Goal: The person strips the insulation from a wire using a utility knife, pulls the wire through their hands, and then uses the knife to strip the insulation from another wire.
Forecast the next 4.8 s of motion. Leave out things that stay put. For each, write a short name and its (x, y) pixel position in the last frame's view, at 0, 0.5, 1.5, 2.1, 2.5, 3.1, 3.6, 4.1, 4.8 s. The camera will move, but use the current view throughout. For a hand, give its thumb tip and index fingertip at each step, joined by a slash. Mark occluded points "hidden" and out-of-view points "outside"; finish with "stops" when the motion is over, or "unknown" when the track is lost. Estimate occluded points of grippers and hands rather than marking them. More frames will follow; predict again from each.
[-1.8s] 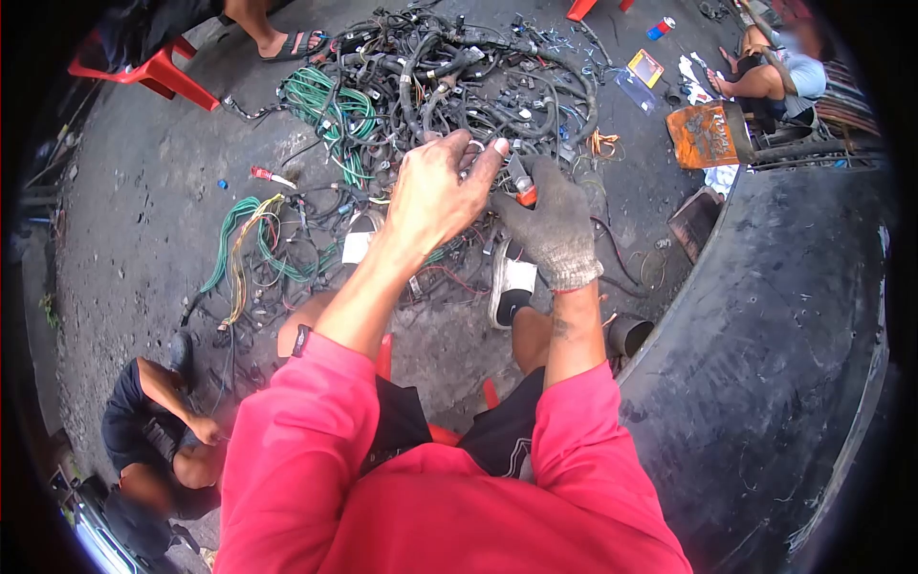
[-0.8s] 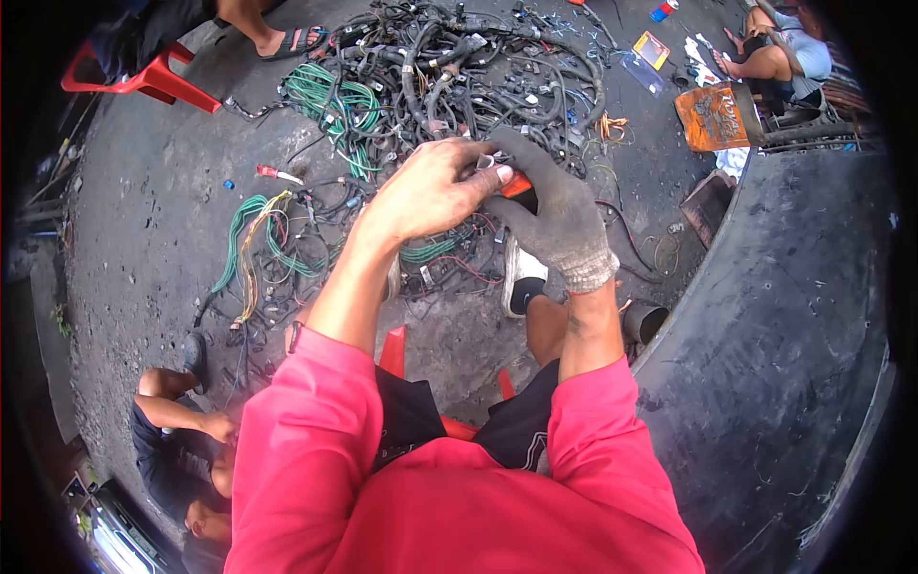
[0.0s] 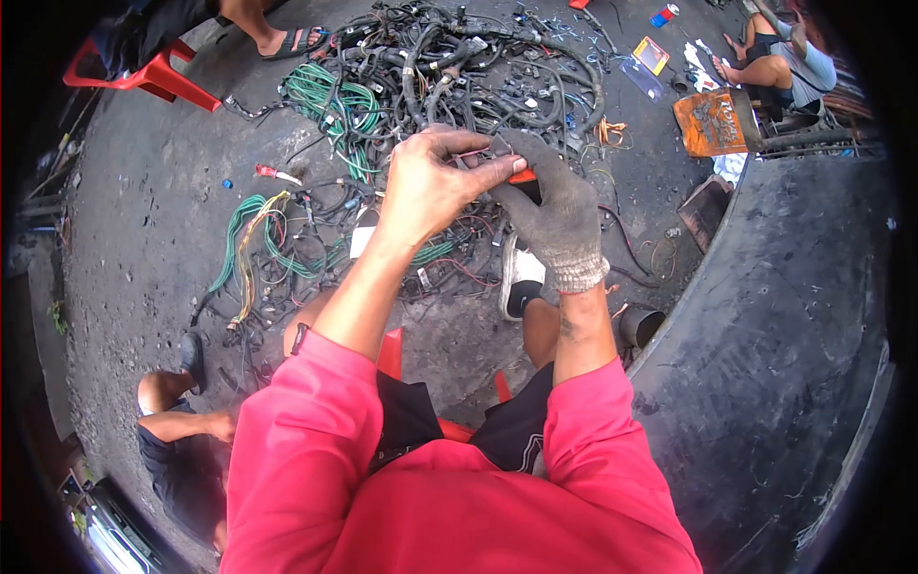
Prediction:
orange and black utility knife: (526, 181) (529, 173) (520, 170) (516, 183) (521, 179) (519, 177) (534, 182) (527, 198) (541, 211)
thin pink wire: (476, 155) (486, 151) (502, 154) (507, 165) (502, 160) (505, 160) (516, 164) (457, 149) (494, 188)
left hand: (507, 167)/(478, 143) (501, 163)/(488, 145) (484, 159)/(485, 162) (515, 166)/(483, 182) (494, 159)/(490, 171) (497, 162)/(484, 176) (507, 165)/(491, 181) (445, 159)/(442, 170) (484, 200)/(479, 196)
right hand: (501, 186)/(514, 138) (503, 179)/(522, 152) (506, 175)/(526, 153) (510, 183)/(515, 156) (516, 187)/(530, 167) (514, 183)/(524, 174) (519, 185)/(533, 178) (520, 189)/(530, 169) (509, 194)/(499, 189)

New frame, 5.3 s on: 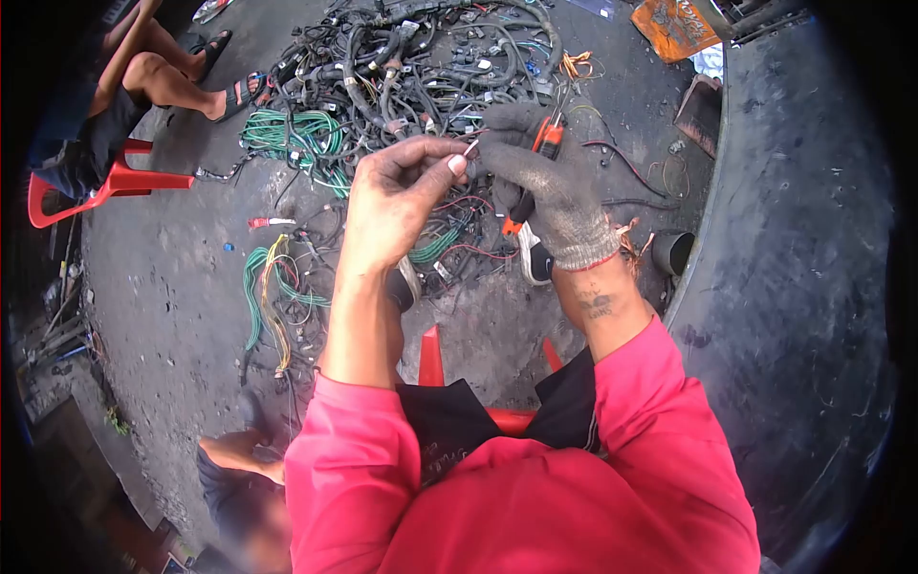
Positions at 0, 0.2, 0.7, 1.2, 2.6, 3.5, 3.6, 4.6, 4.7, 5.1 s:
orange and black utility knife: (538, 165) (533, 164) (503, 160) (561, 118) (562, 141) (533, 144) (532, 143) (536, 163) (533, 163) (526, 155)
thin pink wire: (470, 146) (468, 137) (469, 124) (448, 141) (434, 135) (473, 141) (474, 143) (481, 167) (483, 164) (478, 133)
left hand: (463, 165)/(465, 153) (463, 154)/(466, 142) (448, 141)/(459, 127) (433, 154)/(446, 138) (415, 150)/(427, 133) (467, 147)/(467, 142) (467, 149)/(468, 144) (466, 170)/(462, 166) (468, 166)/(463, 163) (462, 142)/(455, 134)
right hand: (495, 155)/(494, 123) (497, 161)/(498, 122) (475, 177)/(472, 151) (523, 141)/(532, 119) (528, 134)/(535, 113) (488, 141)/(498, 109) (488, 141)/(496, 110) (489, 154)/(479, 140) (493, 153)/(479, 139) (490, 131)/(479, 142)

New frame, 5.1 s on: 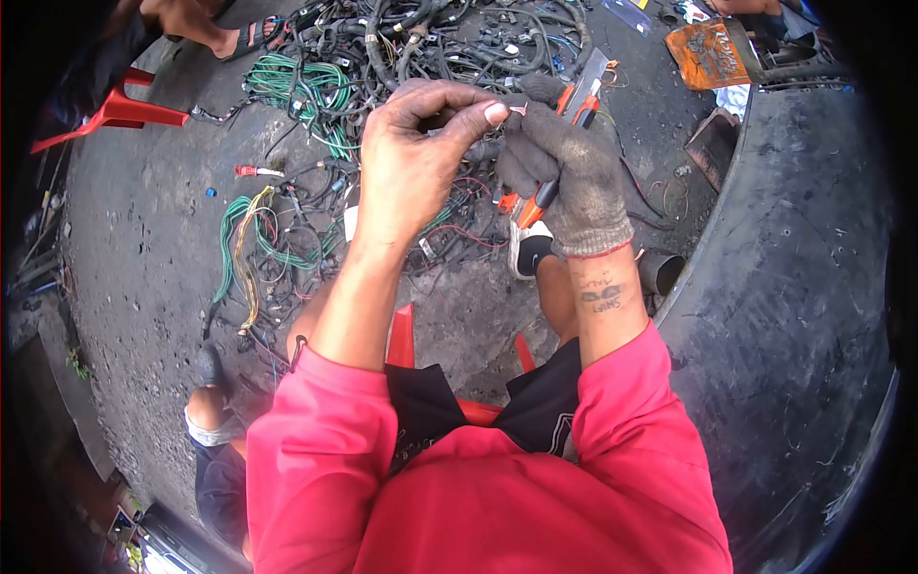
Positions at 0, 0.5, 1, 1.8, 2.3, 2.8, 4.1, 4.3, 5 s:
orange and black utility knife: (564, 143) (563, 142) (513, 159) (506, 151) (509, 149) (509, 150) (537, 132) (525, 125) (523, 125)
thin pink wire: (516, 109) (496, 92) (464, 71) (466, 69) (465, 71) (468, 73) (485, 93) (498, 104) (502, 109)
left hand: (497, 115)/(490, 105) (483, 102)/(485, 96) (455, 85)/(453, 67) (456, 86)/(448, 64) (454, 89)/(447, 68) (458, 91)/(449, 67) (473, 102)/(478, 90) (487, 110)/(491, 101) (489, 113)/(491, 105)
right hand: (531, 110)/(516, 118) (528, 111)/(520, 98) (503, 163)/(479, 127) (487, 166)/(482, 110) (485, 184)/(478, 146) (484, 183)/(479, 146) (518, 152)/(511, 118) (508, 156)/(500, 132) (504, 172)/(501, 142)

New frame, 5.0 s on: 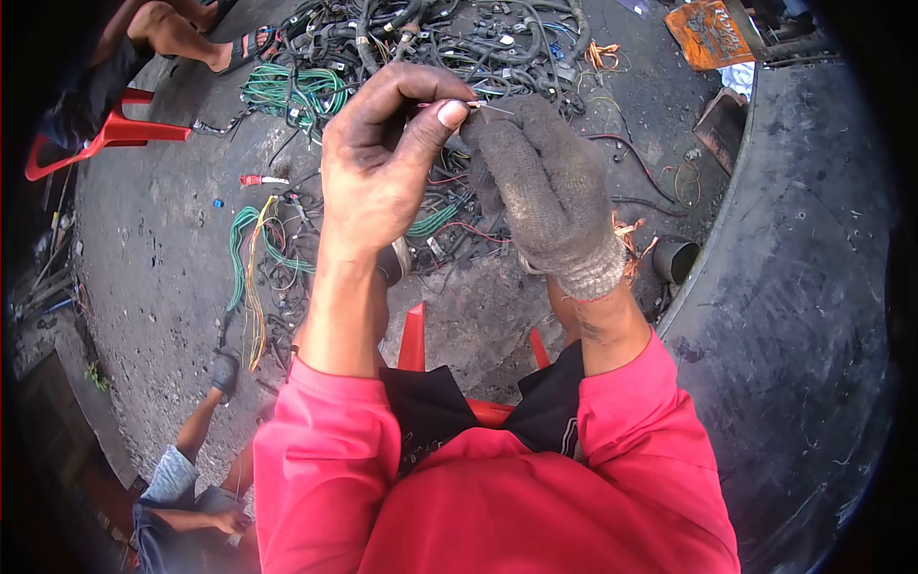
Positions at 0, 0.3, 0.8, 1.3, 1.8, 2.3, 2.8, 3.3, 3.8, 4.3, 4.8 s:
orange and black utility knife: (502, 118) (505, 115) (503, 118) (511, 112) (503, 117) (513, 184) (566, 162) (591, 138) hidden hidden hidden
left hand: (461, 109)/(463, 100) (458, 104)/(465, 94) (460, 104)/(466, 97) (457, 110)/(462, 99) (463, 111)/(468, 101) (465, 114)/(471, 104) (520, 100)/(517, 77) (575, 79)/(571, 60) (564, 45)/(564, 46) (526, 57)/(520, 49) (487, 86)/(476, 62)
right hand: (486, 169)/(479, 138) (490, 162)/(483, 135) (492, 152)/(482, 132) (497, 139)/(491, 128) (494, 149)/(489, 138) (501, 126)/(480, 138) (562, 89)/(537, 88) (601, 82)/(584, 62) (594, 79)/(590, 56) (583, 79)/(581, 55) (545, 92)/(521, 72)

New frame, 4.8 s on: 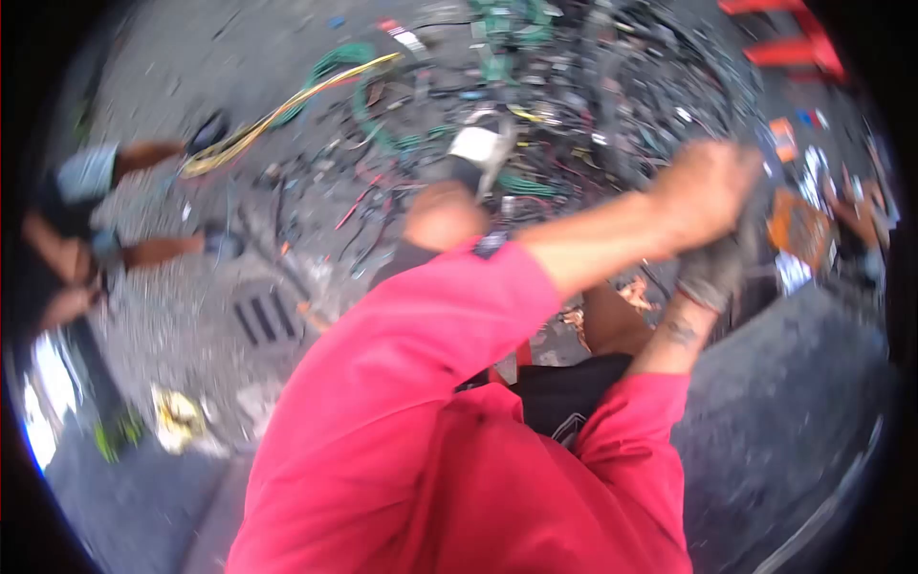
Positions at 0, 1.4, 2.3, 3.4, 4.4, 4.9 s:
orange and black utility knife: hidden (716, 232) hidden (562, 448) (555, 417) (549, 437)
left hand: (743, 189)/(749, 171) (734, 165)/(737, 158) (681, 334)/(673, 320) (590, 466)/(601, 459) (578, 420)/(588, 410) (575, 435)/(549, 408)
right hand: (736, 205)/(731, 179) (753, 192)/(731, 196) (704, 285)/(690, 254) (607, 444)/(604, 421) (596, 408)/(586, 394) (586, 419)/(578, 411)

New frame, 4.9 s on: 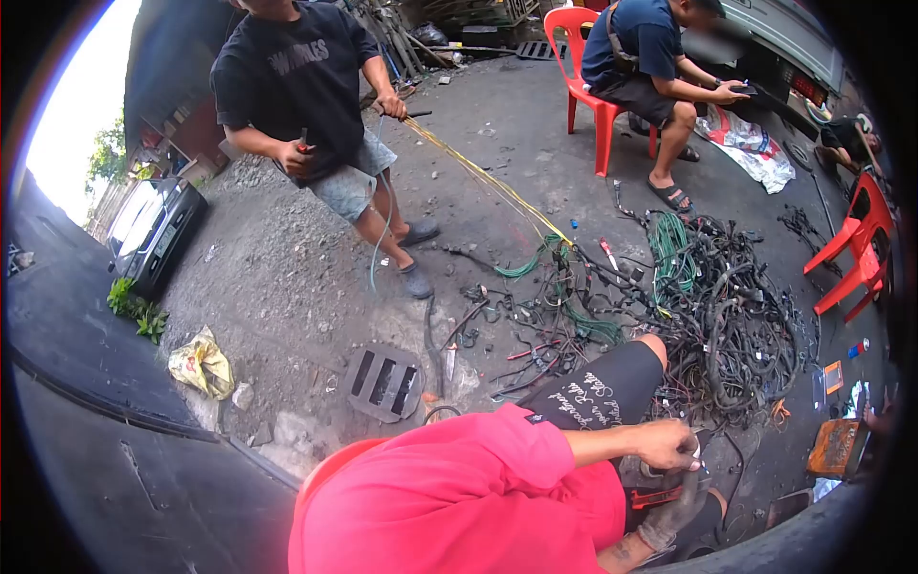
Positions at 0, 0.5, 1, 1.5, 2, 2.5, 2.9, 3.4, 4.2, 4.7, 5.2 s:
orange and black utility knife: (660, 495) (657, 502) (662, 495) (677, 509) (672, 512) (681, 532) (682, 473) (655, 452) (641, 480) stops
thin pink wire: hidden (696, 472) (696, 465) (710, 442) (708, 432) (682, 322) (698, 364) (670, 402) (625, 452) (640, 359) (636, 363)
left hand: (691, 468)/(673, 458) (689, 476)/(670, 476) (695, 446)/(680, 462) (689, 364)/(677, 389) (694, 344)/(680, 367) (641, 236)/(635, 255) (694, 280)/(690, 310) (750, 342)/(753, 388) (701, 439)/(709, 433) stops
right hand: (694, 469)/(687, 470) (687, 475)/(680, 479) (709, 478)/(693, 490) (729, 506)/(710, 513) (724, 501)/(703, 510) (732, 537)/(713, 546) (693, 450)/(702, 434) (675, 408)/(672, 404) (709, 442)/(696, 436) (697, 448)/(688, 430) (682, 442)/(684, 426)

